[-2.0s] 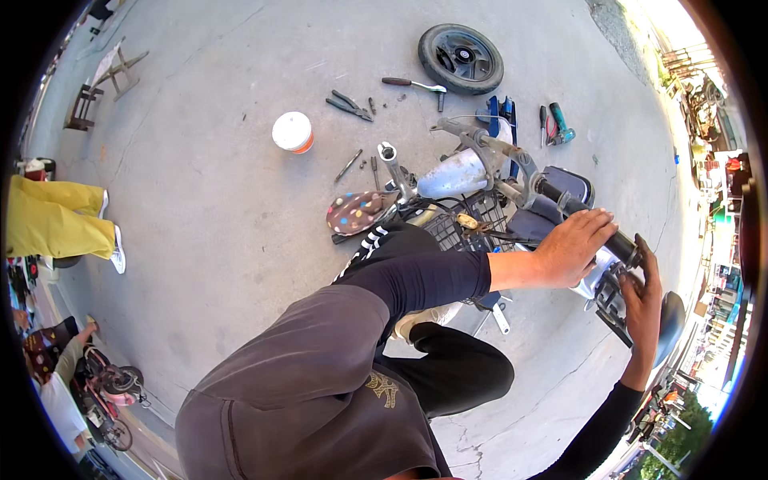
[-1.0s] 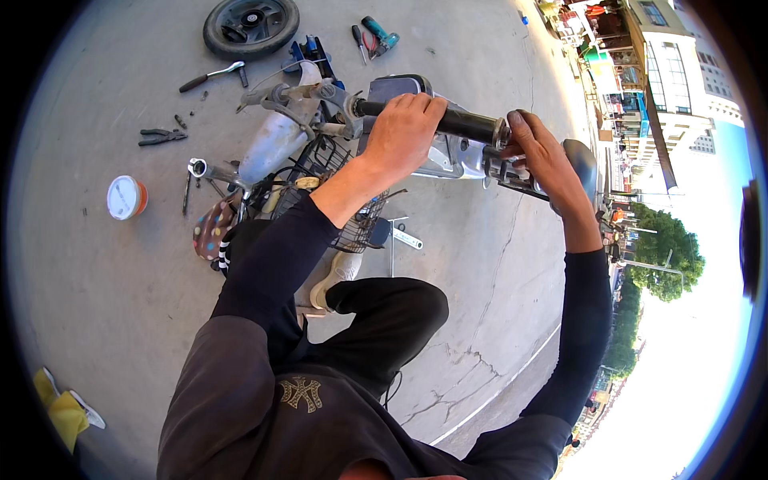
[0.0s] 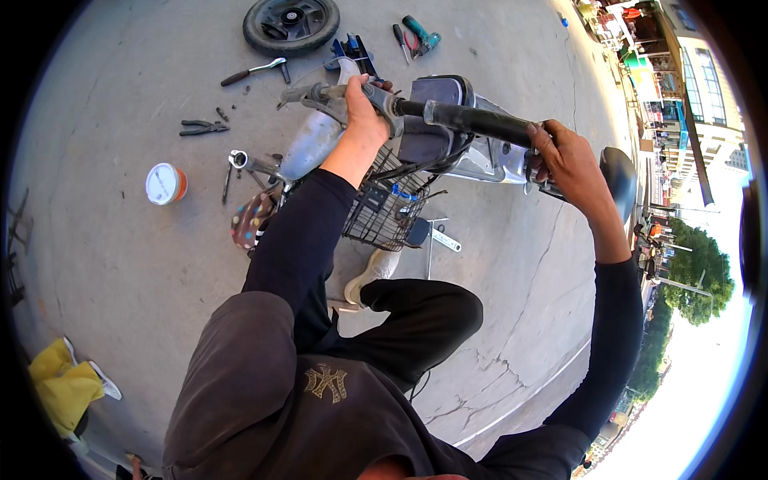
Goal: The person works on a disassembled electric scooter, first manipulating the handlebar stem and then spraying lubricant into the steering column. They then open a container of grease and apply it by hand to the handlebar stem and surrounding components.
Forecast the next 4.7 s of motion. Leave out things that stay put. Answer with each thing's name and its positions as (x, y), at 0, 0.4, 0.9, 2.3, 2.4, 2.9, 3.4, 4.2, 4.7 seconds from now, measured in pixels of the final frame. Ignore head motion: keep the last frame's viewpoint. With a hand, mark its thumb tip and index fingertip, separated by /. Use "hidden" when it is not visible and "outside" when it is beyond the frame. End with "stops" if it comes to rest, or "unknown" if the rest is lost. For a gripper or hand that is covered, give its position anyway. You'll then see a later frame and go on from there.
grey front fork with steerer tube: (384, 106) (378, 104) (376, 102) (372, 103) stops
left hand: (362, 74)/(372, 84) (361, 77)/(369, 85) (353, 74)/(367, 80) (348, 75)/(360, 81) (350, 75)/(361, 83) (347, 74)/(359, 82) (349, 75)/(360, 85) (345, 75)/(357, 84) (342, 73)/(354, 81)
right hand: (528, 141)/(535, 131) (536, 136)/(538, 124) (517, 145)/(530, 114) (524, 147)/(539, 107) (513, 145)/(527, 109) (526, 138)/(537, 110) (528, 165)/(544, 104) (530, 139)/(534, 128) (513, 151)/(527, 124)

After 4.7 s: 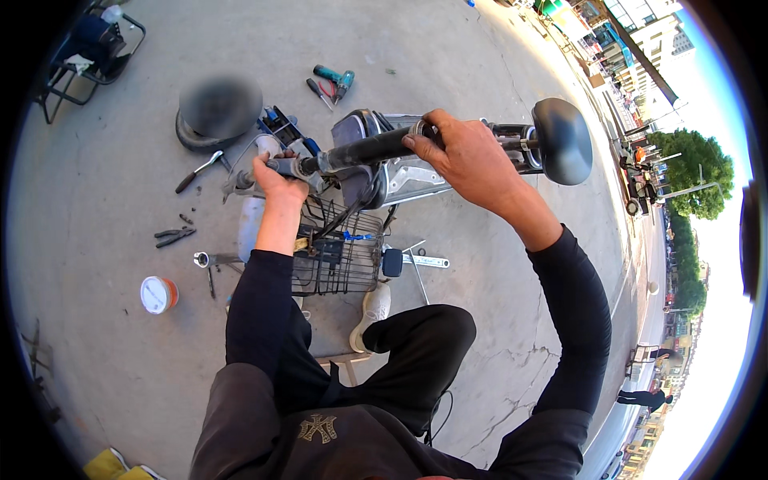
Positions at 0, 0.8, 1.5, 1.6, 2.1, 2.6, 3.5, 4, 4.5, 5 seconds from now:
right hand: (417, 161)/(426, 126) (421, 157)/(423, 131) (432, 159)/(416, 118) (418, 161)/(420, 109) (432, 166)/(418, 122) (426, 157)/(418, 115) (433, 152)/(420, 123) (414, 140)/(419, 114) (428, 158)/(421, 123) (415, 132)/(434, 136)

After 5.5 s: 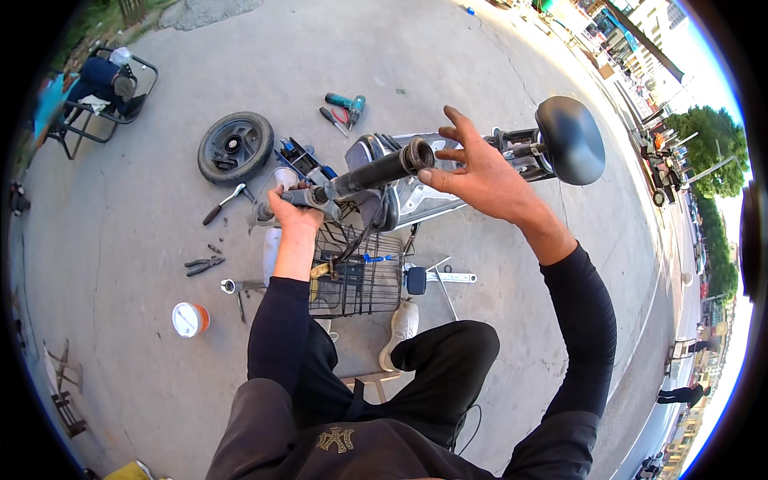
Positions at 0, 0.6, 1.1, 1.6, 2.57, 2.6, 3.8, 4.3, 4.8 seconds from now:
grey front fork with steerer tube: (307, 197) (305, 198) (300, 197) (293, 198) (294, 198) (294, 198) (275, 213) (294, 220) (294, 220)
threaded metal headset ring: (419, 156) (453, 118) (446, 196) (395, 225) hidden hidden (328, 247) (333, 270) (340, 307)
left hand: (278, 185)/(290, 184) (276, 184)/(291, 184) (271, 181)/(287, 181) (260, 180)/(279, 180) (270, 170)/(275, 177) (268, 173)/(273, 179) (262, 192)/(265, 203) (468, 358)/(478, 342) (345, 292)/(360, 278)
right hand: (428, 160)/(437, 116) (461, 138)/(443, 115) (431, 201)/(448, 182) (393, 222)/(387, 213) (310, 225)/(310, 213) (309, 225)/(308, 214) (327, 224)/(318, 235) (550, 340)/(450, 330) (520, 340)/(544, 340)

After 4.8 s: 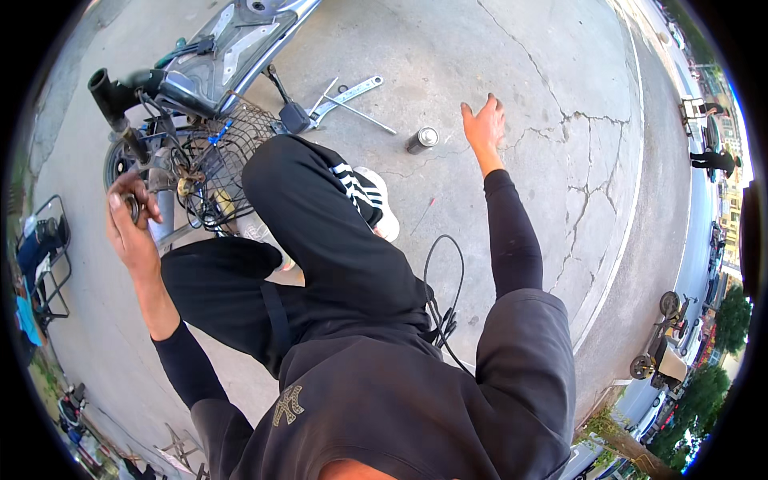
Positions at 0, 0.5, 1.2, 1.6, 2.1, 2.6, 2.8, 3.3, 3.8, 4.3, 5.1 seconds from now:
threaded metal headset ring: (131, 208) (227, 213) hidden hidden hidden hidden hidden hidden hidden hidden hidden
purple aerosol spray can: (421, 140) (416, 130) (161, 129) (133, 107) (152, 80) (141, 93) (133, 97) (131, 97) (131, 100) (137, 87) (135, 91)
left hand: (114, 196)/(134, 174) (223, 208)/(231, 196) (224, 180)/(155, 164) (171, 176)/(97, 167) (205, 135)/(134, 124) (145, 145)/(119, 143) (96, 110)/(85, 107) (95, 96)/(101, 77) (98, 102)/(99, 78) (108, 98)/(102, 79) (112, 96)/(101, 75)
right hand: (460, 106)/(495, 94) (412, 128)/(425, 108) (138, 117)/(142, 27) (136, 73)/(137, 4) (119, 72)/outside (122, 101)/(115, 53) (113, 111)/(105, 66) (112, 107)/(107, 63) (113, 113)/(102, 74) (120, 97)/(108, 58) (119, 102)/(105, 66)

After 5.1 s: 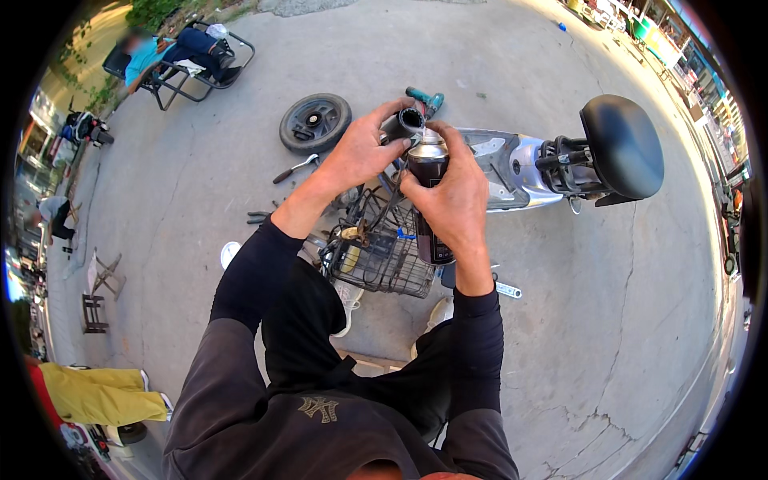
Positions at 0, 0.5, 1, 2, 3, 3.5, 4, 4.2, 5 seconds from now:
purple aerosol spray can: (428, 182) (430, 168) (424, 178) (436, 172) (459, 180) (425, 170) (426, 173) (423, 184) (374, 291)
left hand: (406, 144)/(414, 104) (413, 146)/(413, 103) (408, 147)/(410, 104) (379, 168)/(374, 133) (388, 174)/(373, 133) (380, 172)/(368, 138) (376, 173)/(365, 139) (382, 177)/(368, 142) (346, 278)/(345, 267)
right hand: (412, 171)/(435, 124) (417, 160)/(441, 118) (410, 168)/(434, 125) (420, 170)/(441, 124) (432, 201)/(469, 147) (400, 191)/(424, 133) (405, 188)/(429, 138) (405, 197)/(427, 145) (361, 269)/(392, 237)

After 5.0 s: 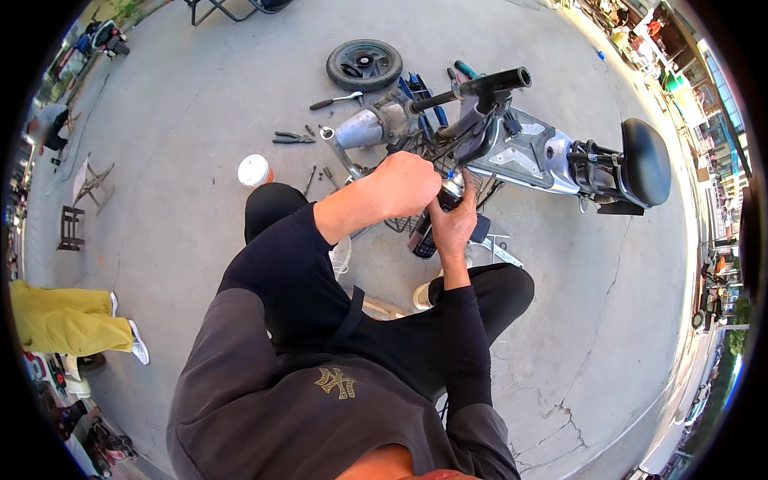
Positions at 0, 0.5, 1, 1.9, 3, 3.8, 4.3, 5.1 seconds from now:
purple aerosol spray can: (434, 218) (380, 150) (384, 144) (394, 145) (388, 151) (420, 167) (433, 204) (439, 152)
left hand: (420, 195)/(420, 185) (491, 230)/(497, 219) (491, 215)/(499, 201) (491, 216)/(500, 202) (484, 206)/(493, 193) (419, 90)/(425, 104) (466, 160)/(472, 152) (433, 115)/(427, 100)
right hand: (428, 194)/(464, 171) (396, 121)/(431, 127) (400, 120)/(430, 124) (411, 119)/(442, 127) (406, 122)/(436, 129) (416, 152)/(432, 147) (483, 203)/(459, 179) (469, 149)/(453, 149)

